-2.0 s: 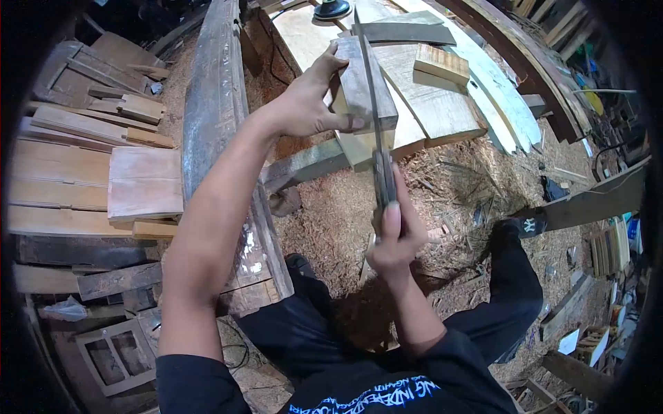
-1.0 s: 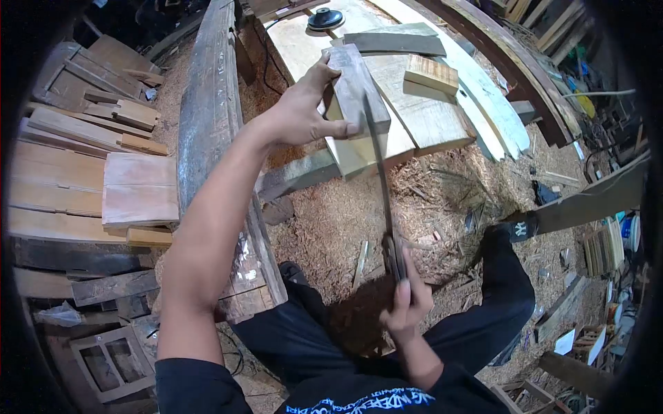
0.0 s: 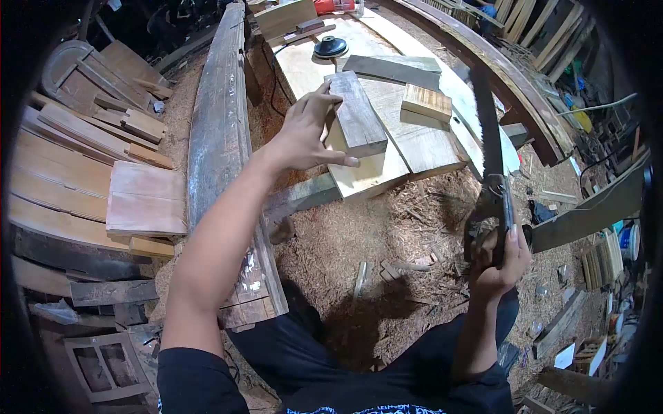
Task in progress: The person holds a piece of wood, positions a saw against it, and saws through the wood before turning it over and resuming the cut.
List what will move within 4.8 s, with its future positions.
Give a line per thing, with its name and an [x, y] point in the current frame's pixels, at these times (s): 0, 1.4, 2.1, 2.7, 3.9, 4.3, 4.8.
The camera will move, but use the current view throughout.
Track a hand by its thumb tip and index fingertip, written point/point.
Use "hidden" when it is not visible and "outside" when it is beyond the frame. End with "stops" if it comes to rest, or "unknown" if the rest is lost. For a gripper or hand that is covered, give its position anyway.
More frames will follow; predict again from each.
hand saw with dark handle: [493, 174] [512, 175] [512, 178] [509, 179] stops
left hand: [352, 162]/[336, 91] [355, 162]/[355, 97] [358, 161]/[355, 98] [356, 161]/[358, 101] [356, 163]/[359, 100] [355, 162]/[363, 102] [360, 164]/[364, 102]
right hand: [517, 228]/[504, 195] [530, 224]/[522, 200] [530, 222]/[522, 198] [527, 222]/[519, 197] stops

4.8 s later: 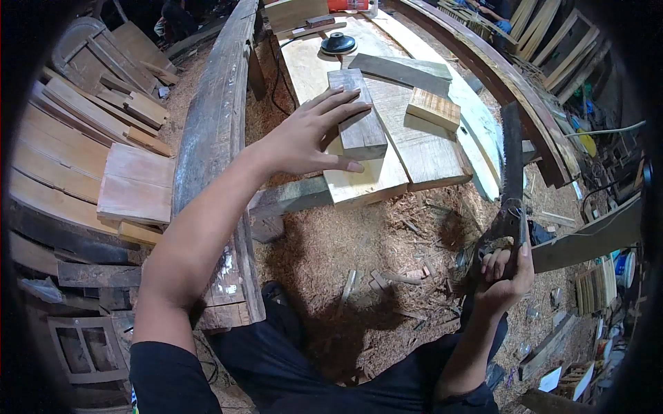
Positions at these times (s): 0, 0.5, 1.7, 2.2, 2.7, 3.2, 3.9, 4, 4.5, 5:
hand saw with dark handle: [512, 198] [510, 197] [513, 194] [503, 185] [469, 205] [393, 228] [387, 231] [384, 232] stops
grey-brown wooden block: [357, 113] [357, 114] [351, 113] [355, 125] [365, 136] stops
left hand: [357, 168]/[367, 101] [350, 165]/[363, 100] [343, 107]/[338, 79] [354, 117]/[341, 77] [358, 153]/[338, 89] [355, 169]/[336, 91] [354, 170]/[337, 91] [354, 170]/[337, 92] [354, 172]/[343, 99] [360, 175]/[336, 104]
right hand: [529, 244]/[523, 218] [525, 244]/[517, 218] [528, 241]/[515, 217] [522, 235]/[504, 210] [492, 268]/[486, 224] [410, 300]/[421, 255] [399, 301]/[406, 263] [394, 301]/[404, 262] [375, 304]/[391, 270] [383, 307]/[398, 269]

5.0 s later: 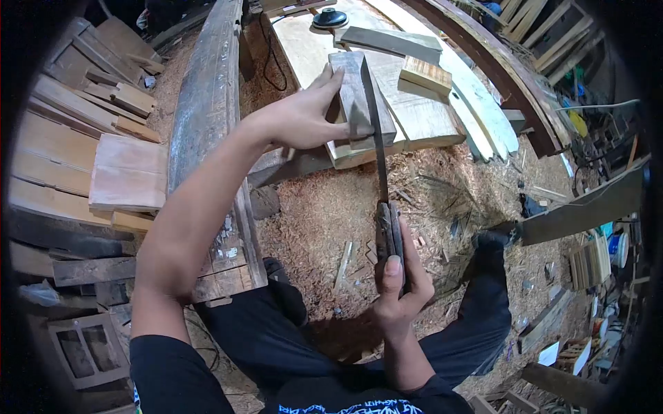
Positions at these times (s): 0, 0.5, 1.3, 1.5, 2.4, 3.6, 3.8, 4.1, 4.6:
hand saw with dark handle: [382, 186] [367, 186] [370, 185] [367, 183] [368, 157] [373, 195] [369, 135] [370, 154] [368, 139]
left hand: [358, 133]/[331, 69] [345, 131]/[330, 65] [343, 126]/[338, 64] [342, 125]/[335, 64] [341, 126]/[340, 64] [344, 125]/[337, 66] [345, 125]/[340, 65] [340, 126]/[340, 67] [335, 125]/[343, 62]
right hand: [390, 259]/[401, 221] [377, 256]/[389, 216] [373, 255]/[388, 217] [373, 257]/[385, 220] [377, 219]/[381, 189] [387, 261]/[394, 228] [385, 203]/[390, 170] [391, 215]/[397, 179] [380, 198]/[384, 168]

